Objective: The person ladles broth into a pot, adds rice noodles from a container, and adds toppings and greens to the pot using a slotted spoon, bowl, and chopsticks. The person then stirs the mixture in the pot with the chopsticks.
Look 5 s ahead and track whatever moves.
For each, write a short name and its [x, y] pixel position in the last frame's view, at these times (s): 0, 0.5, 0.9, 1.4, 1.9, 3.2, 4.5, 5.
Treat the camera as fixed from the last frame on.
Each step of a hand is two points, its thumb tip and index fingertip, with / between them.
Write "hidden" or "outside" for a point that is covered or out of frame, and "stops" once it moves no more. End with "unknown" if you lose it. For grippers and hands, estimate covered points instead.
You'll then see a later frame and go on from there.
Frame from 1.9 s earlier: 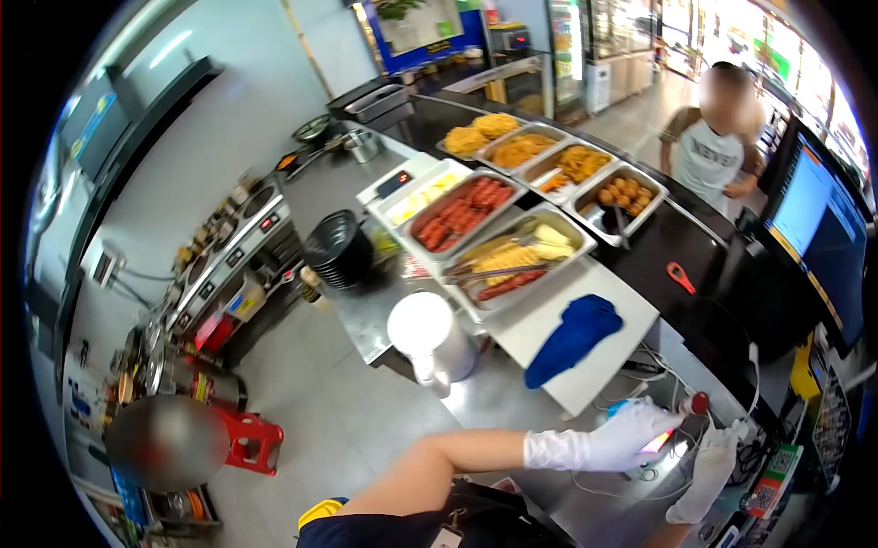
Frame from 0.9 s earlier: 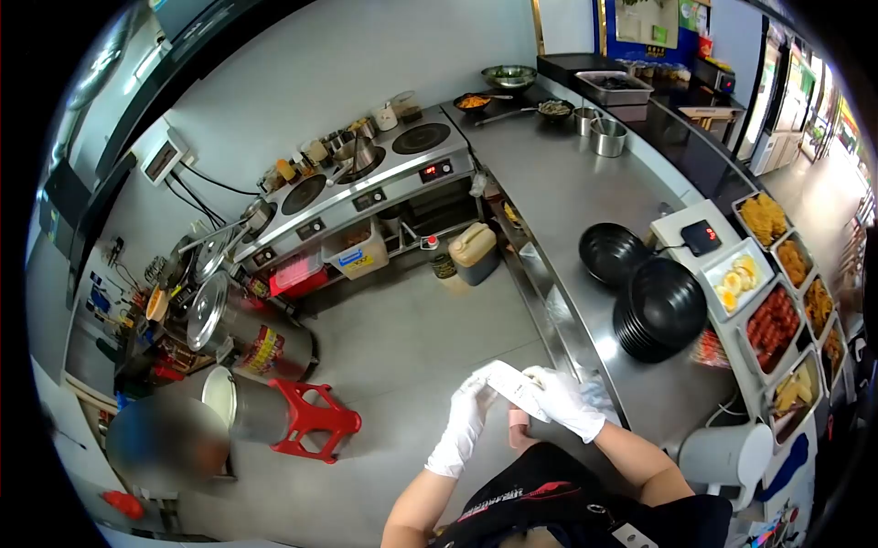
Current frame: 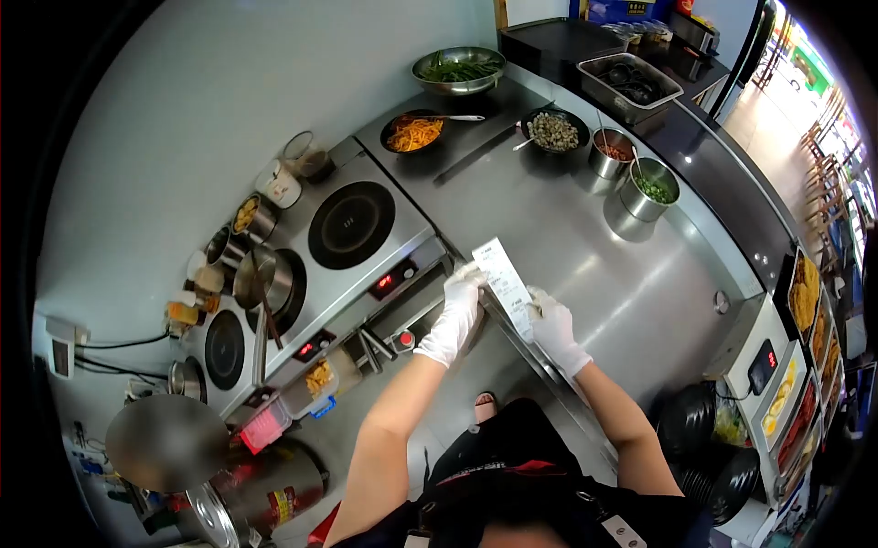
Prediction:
white paper order slip: [508, 288] [485, 218] [480, 213] [469, 199] stops
long flat metal strip: [487, 147] [487, 147] [475, 154] [467, 158] [475, 154] hidden hidden hidden
pair of long brown chopsticks: [265, 301] [265, 301] [265, 301] [265, 301] [265, 301] [265, 301] [253, 264] [201, 273]
left hand: [486, 274]/[486, 264] [481, 218]/[471, 199] [478, 210]/[467, 190] [466, 190]/[458, 176] [475, 226]/[479, 221] [384, 490]/[382, 491] [181, 466]/[183, 469] [175, 454]/[180, 452]
right hand: [531, 306]/[531, 289] [493, 180]/[492, 174] [472, 150]/[471, 150] [465, 149]/[466, 150] [554, 334]/[558, 333] [471, 435]/[474, 426] [255, 286]/[259, 277] [200, 298]/[205, 288]

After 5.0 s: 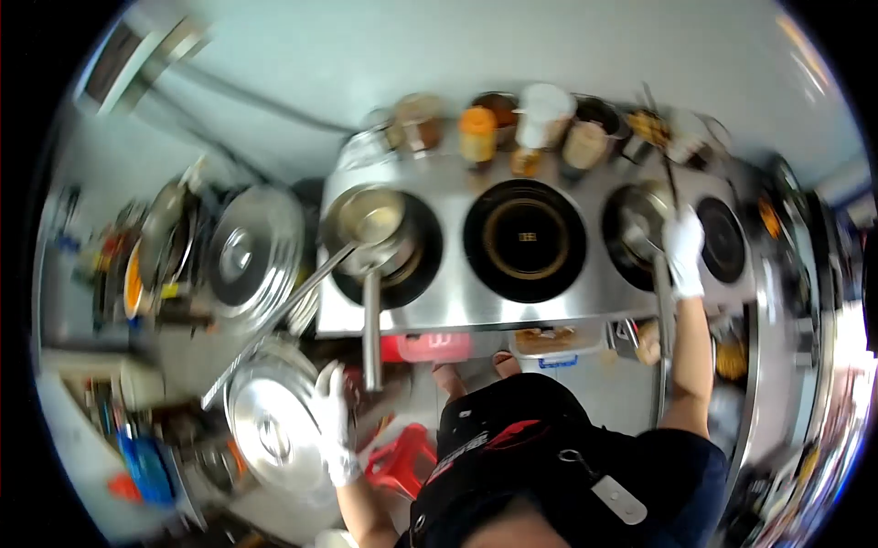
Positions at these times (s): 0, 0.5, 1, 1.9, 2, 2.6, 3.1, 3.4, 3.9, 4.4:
pair of long brown chopsticks: [668, 171] [665, 199] [672, 214] stops
long-handled steel ladle: [316, 277] [316, 277] [269, 282] [412, 254] [412, 253] [374, 244] [320, 219] [270, 231] [270, 273] [279, 253]
round steel stockpot lid: [252, 252] [252, 252] [252, 252] [247, 259] [246, 259] [219, 271] [212, 273] stops
left hand: [340, 372]/[340, 365] [295, 362]/[298, 352] [222, 303]/[224, 279] [245, 254]/[246, 259] [242, 254]/[244, 259] [214, 264]/[214, 268] [280, 317]/[286, 322] [377, 328]/[376, 324] [362, 337]/[376, 333] [352, 335]/[366, 332]
right hand: [669, 205]/[678, 200] [668, 220]/[680, 213] [404, 268]/[376, 304] [473, 317]/[476, 336] [474, 315]/[477, 336] [390, 318]/[406, 316] [298, 259]/[334, 249] [253, 242]/[259, 243] [258, 274]/[265, 271] [277, 258]/[282, 257]

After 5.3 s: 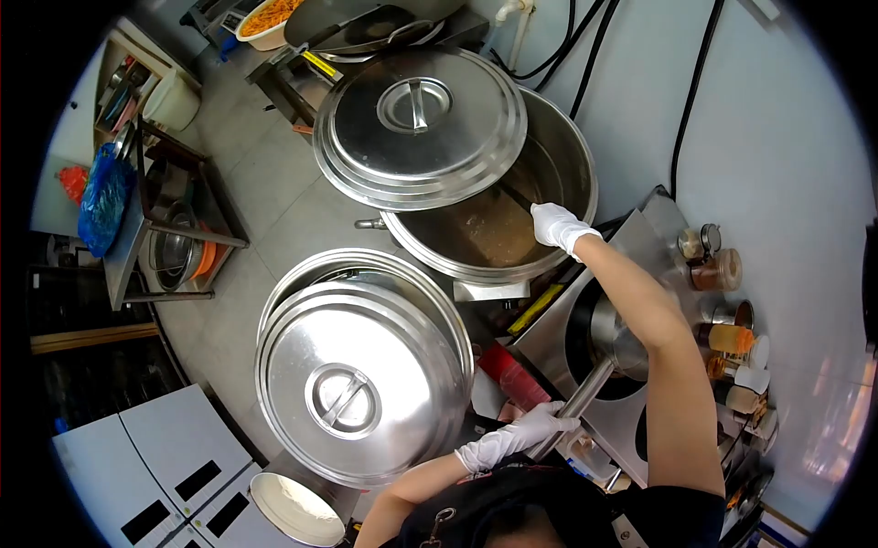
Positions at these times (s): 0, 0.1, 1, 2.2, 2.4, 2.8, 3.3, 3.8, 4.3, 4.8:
long-handled steel ladle: [521, 201] [521, 201] [580, 255] [703, 428] [710, 474] [703, 509] [697, 529] [693, 525] [689, 515] [687, 487]
long-handled steel saucepan: [632, 334] [633, 333] [635, 327] [650, 337] [652, 340] [662, 356] [699, 413] [694, 423] [692, 422] [685, 413]
left hand: [578, 422]/[576, 415] [578, 421]/[575, 415] [575, 420]/[574, 416] [580, 440]/[572, 436] [580, 444]/[575, 438] [585, 457]/[582, 449] [624, 496]/[623, 486] [632, 496]/[629, 489] [631, 497]/[629, 491] [629, 459]/[621, 446]
right hand: [545, 225]/[541, 221] [546, 232]/[541, 233] [607, 287]/[606, 285] [708, 497]/[702, 456] [701, 537]/[703, 503] outside/[690, 527] outside outside outside/[668, 547] outside/[662, 542]

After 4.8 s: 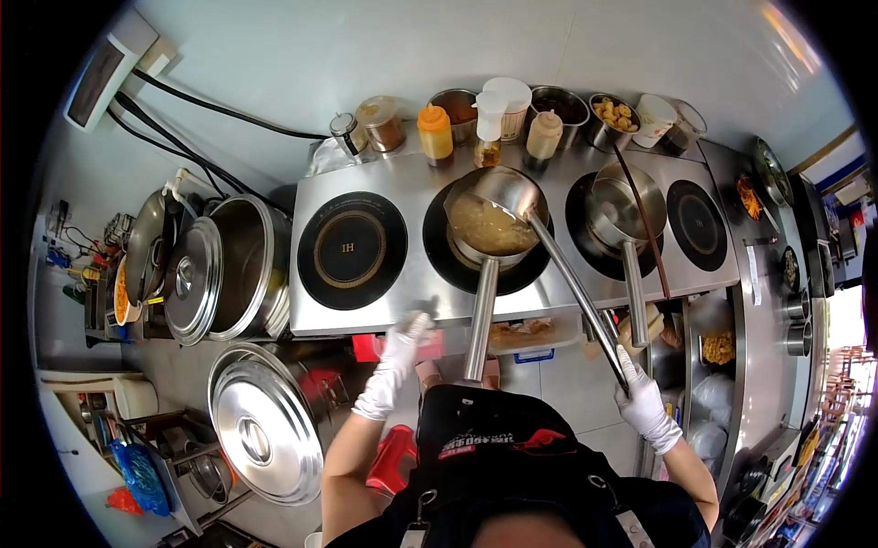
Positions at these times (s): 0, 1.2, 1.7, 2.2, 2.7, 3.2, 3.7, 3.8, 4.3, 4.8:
pair of long brown chopsticks: [645, 219] [645, 219] [645, 219] [645, 219] [640, 228] [634, 271] [557, 222] [439, 254] [317, 304] [296, 350]
long-handled steel ladle: [560, 264] [549, 279] [534, 278] [517, 277] [505, 281] [511, 289] [533, 307] [535, 299] [459, 271] [381, 280]
round steel stockpot lid: [192, 279] [203, 276] [228, 259] stops
long-handled steel saucepan: [626, 207] [626, 207] [626, 207] [626, 207] [626, 207] [628, 207] [559, 120] [458, 142] [329, 246] [330, 232]
left hand: [424, 316]/[424, 313] [213, 277]/[202, 272] [240, 268]/[227, 261] [659, 265]/[653, 262] [656, 219]/[653, 224] [652, 286]/[643, 286] [579, 346]/[561, 318] [479, 375]/[463, 357] [346, 342]/[342, 337] [286, 324]/[296, 321]
right hand: [622, 387]/[623, 345] [540, 437]/[574, 416] [548, 424]/[561, 395] [574, 405]/[577, 378] [571, 390]/[579, 364] [573, 396]/[576, 369] [583, 400]/[584, 370] [583, 402]/[585, 373] [515, 409]/[510, 373] [422, 391]/[418, 358]

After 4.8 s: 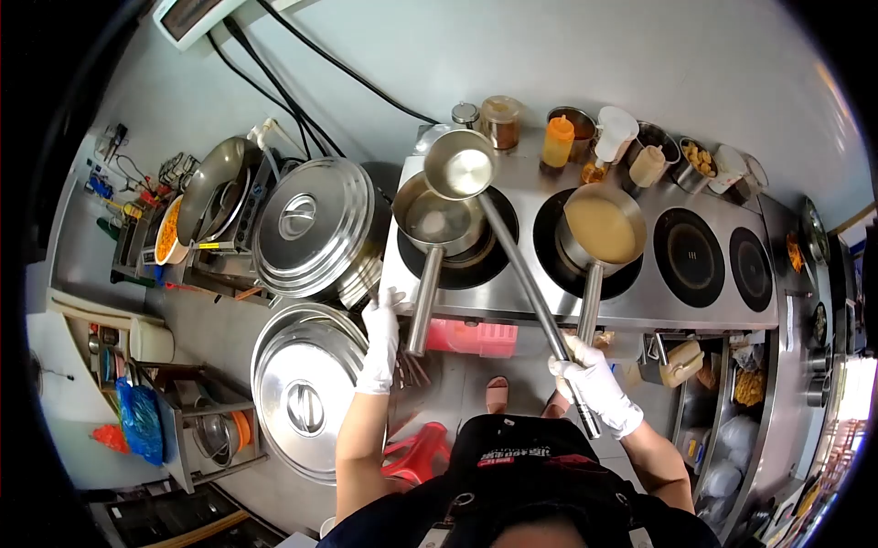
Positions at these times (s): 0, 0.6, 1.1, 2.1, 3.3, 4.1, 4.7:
pair of long brown chopsticks: [390, 318] [374, 350] [404, 450] [589, 303] [619, 357] [618, 367] [607, 394]
long-handled steel ladle: [513, 260] [458, 286] stops
long-handled steel saucepan: [601, 229] [601, 229] [601, 229] [647, 245] [699, 250] stops
left hand: [387, 288]/[394, 288] [375, 333]/[387, 329] [412, 440]/[419, 424] [596, 317]/[588, 315] [612, 376]/[611, 376] [610, 386]/[610, 383] [595, 425]/[595, 416]
right hand: [554, 365]/[549, 335] [510, 381]/[493, 388] [577, 335]/[572, 342] [647, 336]/[644, 338] [700, 327]/[682, 327] [669, 328]/[655, 331] [782, 317]/[782, 312]

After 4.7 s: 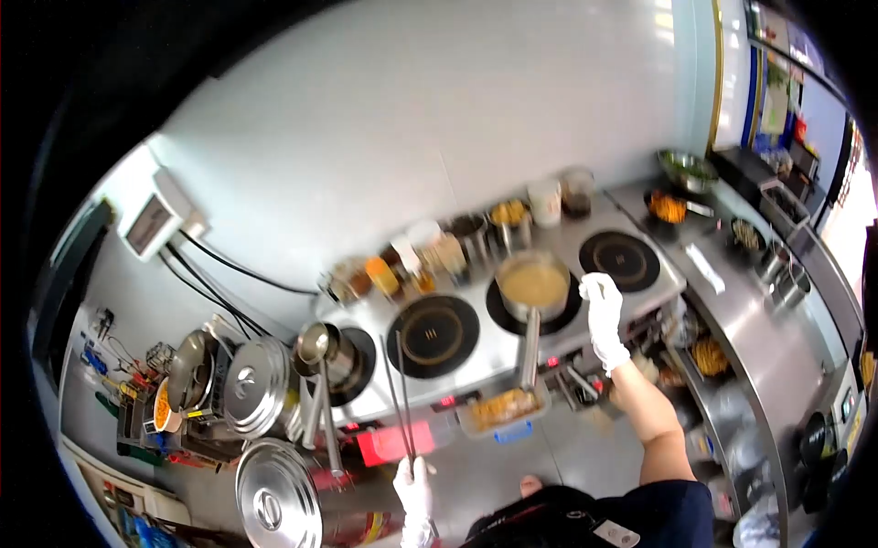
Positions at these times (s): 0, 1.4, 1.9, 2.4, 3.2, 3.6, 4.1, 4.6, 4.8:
pair of long brown chopsticks: [407, 432] [287, 526] [266, 399] [288, 356] [308, 373] [308, 373] hidden hidden hidden
left hand: [420, 461]/[423, 455] [299, 521]/[315, 511] [272, 411]/[272, 407] [302, 363]/[305, 370] [268, 350]/[260, 352] [337, 498]/[342, 486] [440, 494]/[455, 500] [555, 460]/[562, 433] [547, 472]/[544, 454]
right hand: [587, 282]/[584, 280] [775, 380]/[779, 375] [741, 404]/[743, 387] unknown

